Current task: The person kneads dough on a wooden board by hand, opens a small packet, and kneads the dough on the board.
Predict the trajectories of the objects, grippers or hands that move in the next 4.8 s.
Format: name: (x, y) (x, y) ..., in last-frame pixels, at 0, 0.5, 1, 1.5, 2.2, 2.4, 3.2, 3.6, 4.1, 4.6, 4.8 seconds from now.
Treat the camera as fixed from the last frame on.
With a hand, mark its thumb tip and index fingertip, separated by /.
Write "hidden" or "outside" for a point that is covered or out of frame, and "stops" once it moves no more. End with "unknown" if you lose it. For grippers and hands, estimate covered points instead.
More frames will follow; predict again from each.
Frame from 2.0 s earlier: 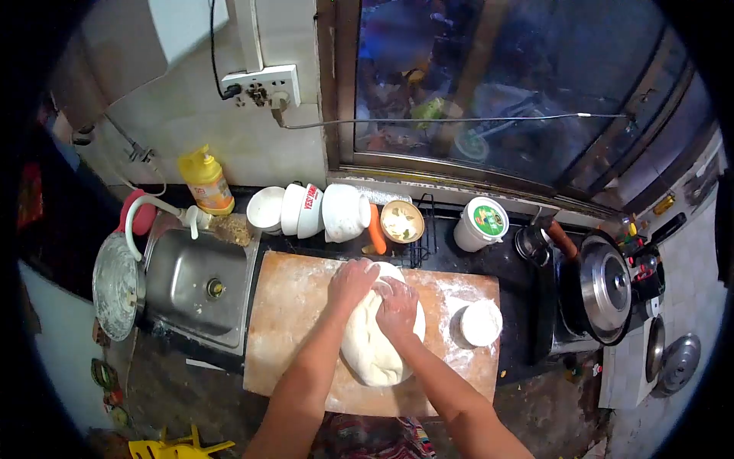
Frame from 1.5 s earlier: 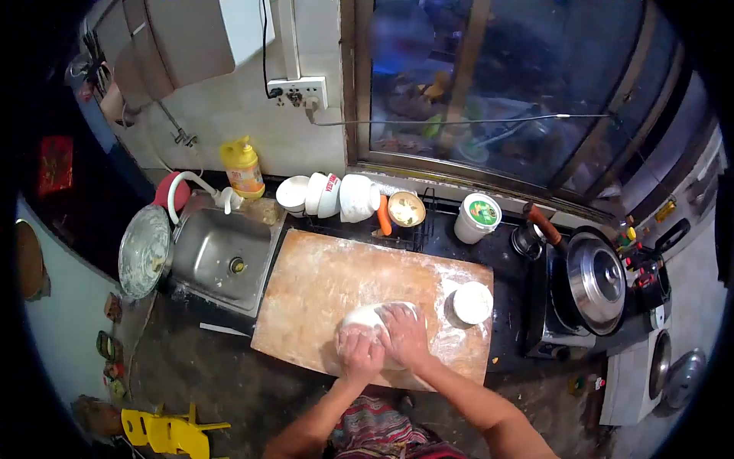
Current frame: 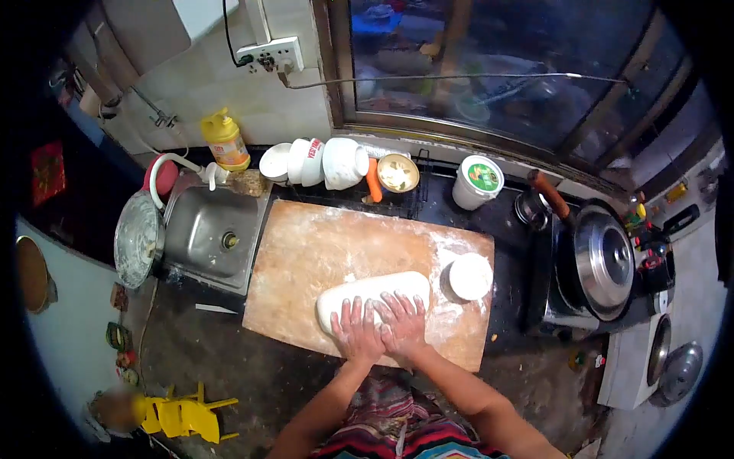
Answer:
large lump of white dough: (374, 303) (366, 255) (370, 279) (370, 297) (365, 270) (362, 301) (345, 320) (345, 312) (355, 281) (379, 289) (379, 282)
left hand: (377, 326)/(368, 304) (365, 232)/(357, 219) (382, 245)/(369, 242) (382, 308)/(373, 283) (382, 225)/(369, 229) (389, 289)/(374, 282) (353, 337)/(350, 318) (363, 325)/(364, 298) (357, 300)/(336, 287) (363, 279)/(352, 255) (371, 252)/(363, 226)
right hand: (379, 329)/(377, 303) (370, 235)/(374, 217) (380, 313)/(383, 294) (389, 306)/(392, 281) (391, 260)/(397, 249) (406, 324)/(407, 307) (411, 269)/(407, 263) (390, 321)/(394, 295) (391, 301)/(389, 297) (388, 307)/(398, 311) (382, 285)/(388, 293)

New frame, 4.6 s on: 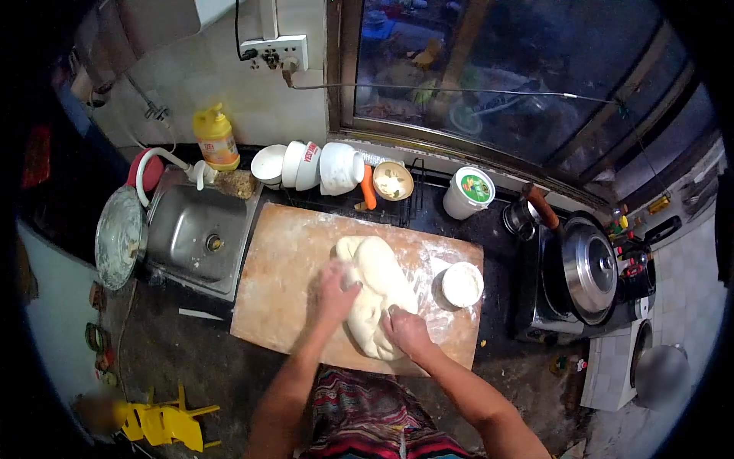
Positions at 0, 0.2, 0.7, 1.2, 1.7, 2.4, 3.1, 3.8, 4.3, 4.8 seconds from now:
large lump of white dough: (375, 296) (370, 284) (378, 316) (384, 317) (377, 256) (380, 326) (399, 293) hidden hidden hidden
left hand: (359, 286)/(348, 262) (365, 259)/(357, 233) (388, 328)/(391, 318) (381, 328)/(372, 304) (367, 228)/(361, 232) (386, 347)/(377, 323) (349, 264)/(348, 249) outside outside outside
right hand: (384, 315)/(393, 318) (377, 293)/(382, 300) (420, 293)/(420, 295) (382, 333)/(385, 308) (382, 229)/(384, 223) (395, 364)/(390, 325) (367, 312)/(390, 279) outside outside outside

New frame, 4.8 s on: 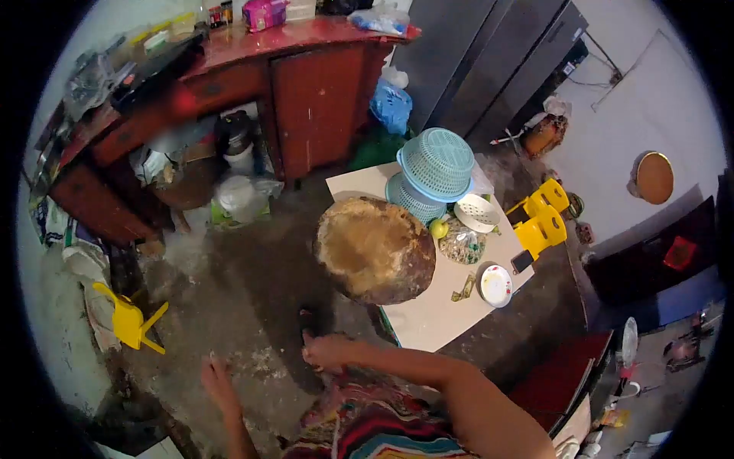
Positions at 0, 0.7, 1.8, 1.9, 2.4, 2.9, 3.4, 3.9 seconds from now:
small white and green packet: hidden hidden (226, 65) (226, 65) (252, 95) (233, 71) (321, 284) (472, 410)
left hand: (214, 357)/(221, 365) (213, 181)/(212, 189) (193, 84)/(191, 89) (215, 85)/(215, 88) (249, 102)/(247, 105) (227, 80)/(232, 78) (319, 271)/(330, 267) (445, 401)/(451, 401)
right hand: (312, 361)/(313, 356) (217, 123)/(214, 128) (221, 125)/(216, 131) (219, 121)/(214, 127) (227, 130)/(225, 136) (240, 115)/(248, 117) (312, 314)/(318, 313) (435, 416)/(433, 412)

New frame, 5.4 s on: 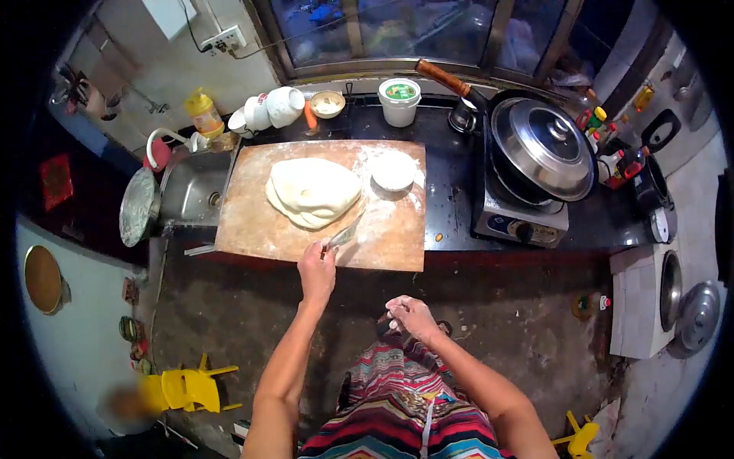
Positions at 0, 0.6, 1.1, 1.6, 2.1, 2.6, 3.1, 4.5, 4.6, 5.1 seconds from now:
small white and green packet: (343, 233) (341, 238) (336, 237) (331, 238) (315, 235) (303, 243) (282, 277) (369, 404) (370, 400) (378, 385)
left hand: (332, 250)/(327, 247) (331, 253)/(326, 251) (327, 254)/(325, 251) (325, 255)/(322, 250) (315, 252)/(312, 246) (309, 263)/(304, 253) (296, 297)/(289, 282) (376, 409)/(374, 399) (376, 407)/(375, 398) (394, 391)/(377, 378)
right hand: (393, 308)/(388, 308) (362, 255)/(354, 251) (346, 254)/(340, 244) (344, 252)/(340, 241) (348, 261)/(343, 253) (356, 260)/(353, 253) (364, 266)/(363, 240) (360, 240)/(352, 222) (361, 239)/(354, 224) (373, 242)/(366, 225)

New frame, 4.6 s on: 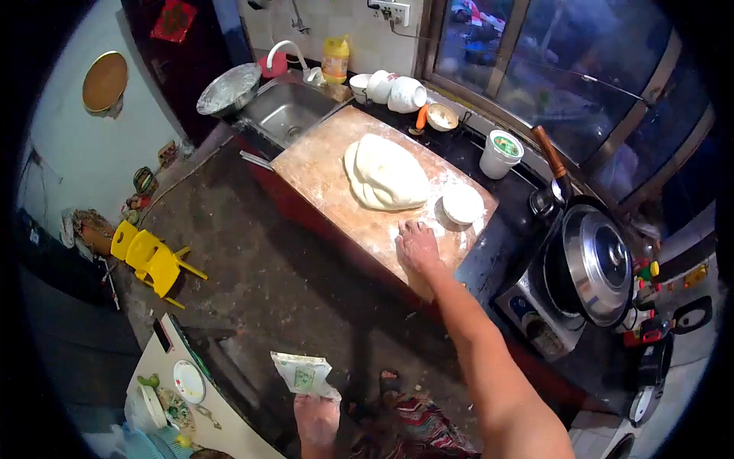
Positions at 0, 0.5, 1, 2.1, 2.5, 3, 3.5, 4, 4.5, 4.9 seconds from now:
small white and green packet: (304, 376) (325, 364) (339, 353) (354, 345) (341, 361) (323, 376) (269, 443) hidden hidden hidden
left hand: (303, 387)/(308, 378) (333, 382)/(327, 361) (334, 368)/(337, 352) (356, 364)/(352, 345) (347, 382)/(341, 360) (320, 388)/(326, 376) (287, 457)/(284, 443) unknown
right hand: (399, 240)/(402, 225) (408, 249)/(411, 231) (405, 272)/(408, 253) (402, 263)/(412, 240) (384, 258)/(395, 234) (396, 276)/(407, 250) (387, 286)/(399, 258) unknown

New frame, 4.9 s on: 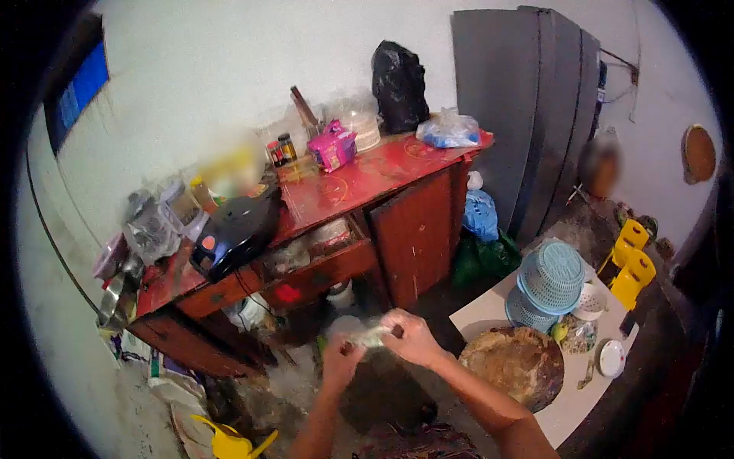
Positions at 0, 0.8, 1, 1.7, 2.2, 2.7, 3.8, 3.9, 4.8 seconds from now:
small white and green packet: (367, 336) (344, 239) (333, 223) hidden hidden hidden hidden hidden hidden
red wooden drawer: (318, 266) (318, 266) (335, 252) (330, 245) hidden hidden hidden hidden hidden
left hand: (362, 349)/(356, 343) (339, 245)/(338, 243) (318, 242)/(315, 243) (313, 259)/(311, 265) (463, 372)/(455, 373) outside (660, 420)/(655, 423) unknown
right hand: (385, 335)/(389, 325) (341, 283)/(344, 283) (333, 276)/(336, 281) (340, 278)/(340, 282) (469, 453)/(467, 453) outside unknown

